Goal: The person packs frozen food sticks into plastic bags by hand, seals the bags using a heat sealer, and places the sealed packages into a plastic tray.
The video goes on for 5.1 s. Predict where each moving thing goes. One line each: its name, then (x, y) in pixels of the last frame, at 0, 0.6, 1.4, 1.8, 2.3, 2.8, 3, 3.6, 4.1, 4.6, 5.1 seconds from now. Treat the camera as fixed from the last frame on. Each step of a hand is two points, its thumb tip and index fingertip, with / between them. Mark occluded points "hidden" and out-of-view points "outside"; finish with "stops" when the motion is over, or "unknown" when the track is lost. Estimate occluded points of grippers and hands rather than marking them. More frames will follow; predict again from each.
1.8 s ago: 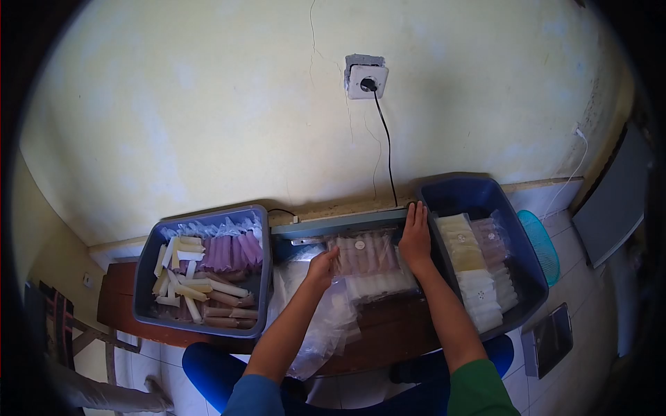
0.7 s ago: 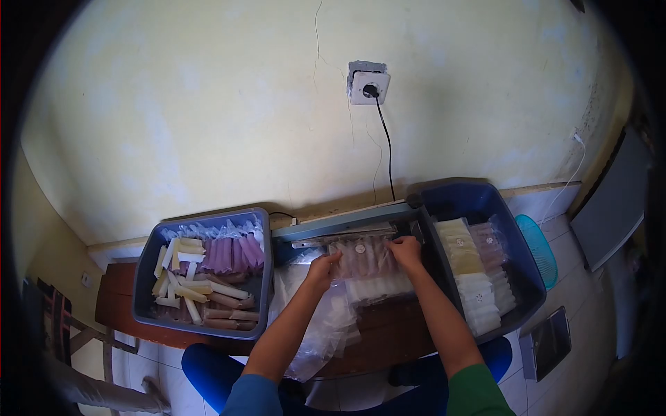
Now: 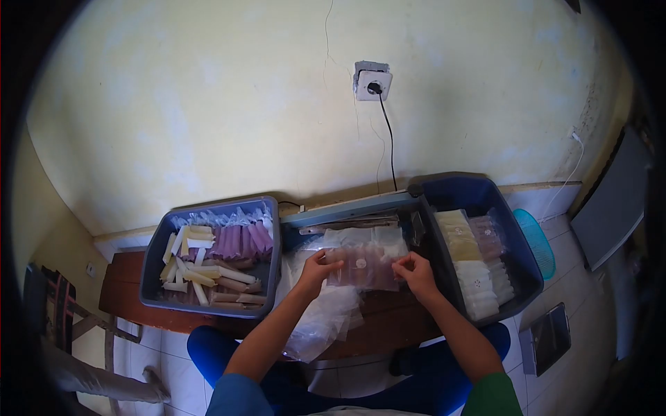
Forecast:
clear bag of brown frozen sticks: (363, 267) (343, 298) (343, 300) (357, 292) (433, 259) (497, 243) (506, 258) (505, 273) stops
left hand: (342, 263)/(338, 253) (323, 308)/(321, 291) (323, 302)/(325, 295) (325, 282)/(338, 278) (410, 256)/(413, 243) (482, 238)/(481, 221) (494, 251)/(496, 234) (496, 256)/(507, 247) (490, 264)/(505, 256) (492, 266)/(497, 262) (489, 273)/(491, 270)
right hand: (394, 265)/(398, 264) (371, 313)/(373, 299) (358, 313)/(361, 303) (383, 291)/(378, 279) (457, 269)/(454, 253) (513, 255)/(510, 251) (516, 270)/(522, 268) (522, 279)/(524, 273) (512, 287)/(509, 286) (509, 282)/(512, 286) (500, 290)/(498, 291)

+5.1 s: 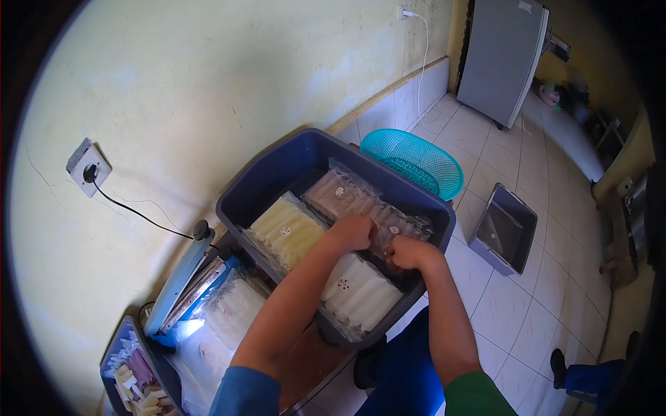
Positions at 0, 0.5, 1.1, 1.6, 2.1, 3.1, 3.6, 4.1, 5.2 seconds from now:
left hand: (366, 243)/(367, 237) (365, 237)/(361, 233) (260, 326)/(258, 319) (227, 400)/(223, 390) (206, 410)/(204, 400) (150, 380)/(149, 375) (227, 396)/(218, 387) (209, 386)/(204, 383) (176, 382)/(169, 368)
right hand: (391, 260)/(391, 258) (390, 258)/(397, 253) (284, 292)/(297, 294) (257, 356)/(259, 349) (206, 388)/(202, 385) (154, 380)/(143, 371) (234, 380)/(222, 375) (215, 376)/(212, 373) (210, 349)/(211, 346)

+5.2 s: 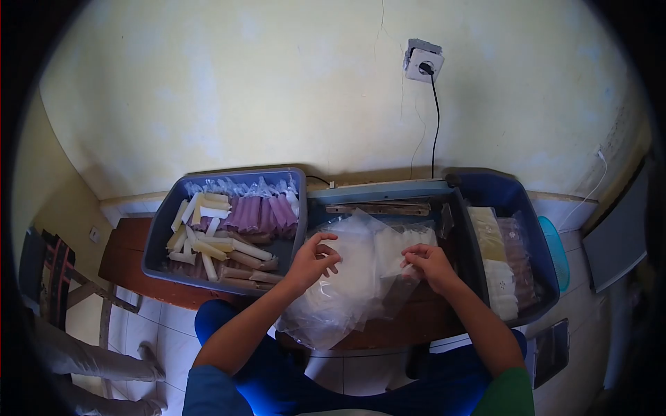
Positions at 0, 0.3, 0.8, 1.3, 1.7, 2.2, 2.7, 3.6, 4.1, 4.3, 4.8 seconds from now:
clear plastic bag with round sticker: (368, 266) (367, 264) (371, 257) (369, 255) (354, 255) (342, 271) stops
brown frozen stick: (267, 278) (267, 278) (267, 278) (267, 278) (267, 278) (267, 278) (267, 278) (267, 278) (265, 271) (264, 268) (262, 263)
left hand: (339, 256)/(337, 240) (338, 264)/(337, 241) (337, 253)/(332, 238) (340, 243)/(339, 239) (343, 277)/(359, 270) (331, 307)/(345, 296) (335, 315)/(346, 305) (286, 259)/(284, 256) (252, 266)/(253, 262) (252, 274)/(252, 268) (250, 255)/(251, 253)
right hand: (407, 256)/(403, 255) (406, 259)/(403, 251) (416, 249)/(415, 240) (407, 257)/(422, 227) (393, 271)/(393, 249) (382, 291)/(375, 279) (371, 307)/(368, 297) (300, 254)/(296, 246) (272, 269)/(267, 268) (273, 278)/(270, 275) (267, 263)/(265, 260)

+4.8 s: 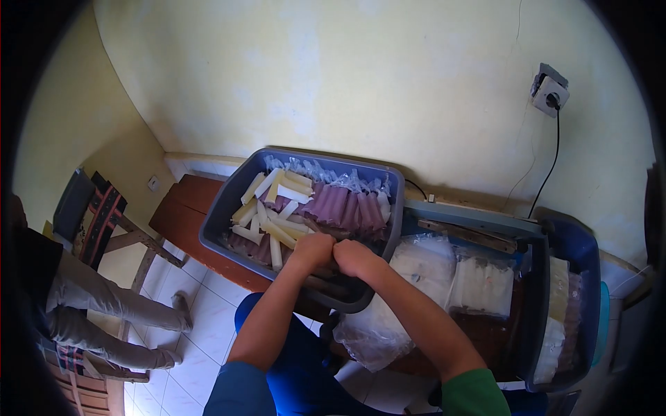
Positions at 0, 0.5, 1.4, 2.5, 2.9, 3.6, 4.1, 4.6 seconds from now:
brown frozen stick: (335, 262) (342, 210) (464, 320) (437, 342) (438, 336) (441, 318) (438, 306) (439, 300)
left hand: (325, 252)/(326, 249) (341, 209)/(340, 195) (411, 336)/(411, 331) (420, 318)/(423, 311) (424, 327)/(434, 322) (410, 335)/(419, 328) (411, 333)/(415, 329) (412, 333)/(421, 319)
right hand: (342, 265)/(340, 261) (346, 223)/(348, 211) (463, 335)/(469, 315) (442, 358)/(442, 342) (436, 346)/(439, 337) (440, 336)/(446, 322) (436, 332)/(440, 320) (429, 324)/(433, 300)

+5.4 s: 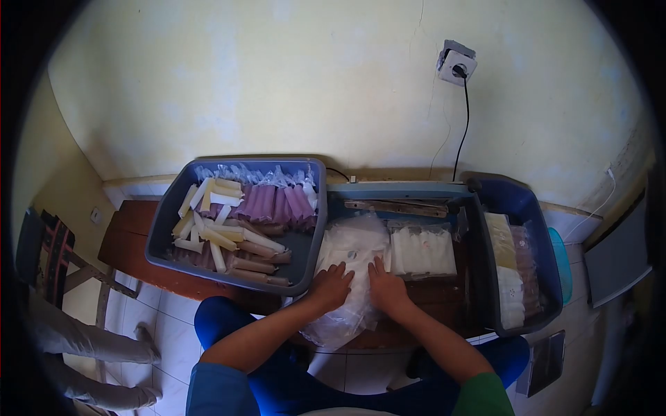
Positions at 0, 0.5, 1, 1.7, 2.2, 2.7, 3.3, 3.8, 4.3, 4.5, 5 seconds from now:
brown frozen stick: (258, 250) (258, 250) (258, 250) (258, 250) (258, 250) (258, 250) (258, 250) (259, 251) (253, 236) (258, 216) (316, 224)
left hand: (348, 291)/(352, 271) (350, 295)/(351, 275) (348, 298)/(348, 289) (335, 299)/(339, 292) (334, 301)/(337, 294) (333, 313)/(342, 300) (260, 251)/(262, 248) (247, 257)/(254, 244) (250, 243)/(251, 237) (254, 225)/(253, 220) (324, 239)/(319, 219)
right hand: (375, 283)/(373, 263) (377, 281)/(379, 257) (380, 276)/(380, 258) (380, 284)/(376, 266) (381, 274)/(380, 266) (374, 297)/(374, 279) (288, 266)/(280, 261) (273, 256)/(272, 254) (259, 241)/(255, 235) (256, 222)/(252, 206) (336, 248)/(336, 232)

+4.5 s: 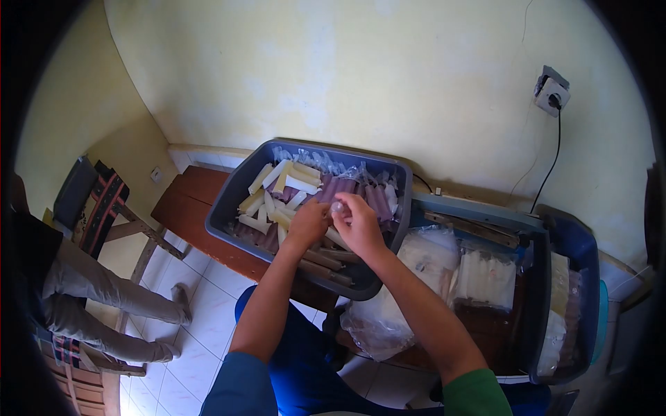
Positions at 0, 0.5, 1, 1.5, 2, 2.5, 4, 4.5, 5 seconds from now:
brown frozen stick: (338, 210) (403, 235) (474, 314) (462, 338) (439, 330) (436, 305) hidden (437, 279) (437, 279)
left hand: (330, 219)/(330, 213) (406, 250)/(405, 228) (414, 326)/(421, 309) (416, 312)/(413, 310) (425, 305)/(423, 302) (420, 313)/(417, 307) (392, 335)/(396, 322) (316, 250)/(311, 239) (324, 257)/(322, 249)
right hand: (336, 216)/(336, 199) (415, 262)/(418, 244) (487, 306)/(487, 296) (458, 332)/(463, 318) (432, 338)/(437, 322) (422, 327)/(427, 318) (429, 298)/(425, 285) (343, 270)/(333, 267) (339, 267)/(340, 268)

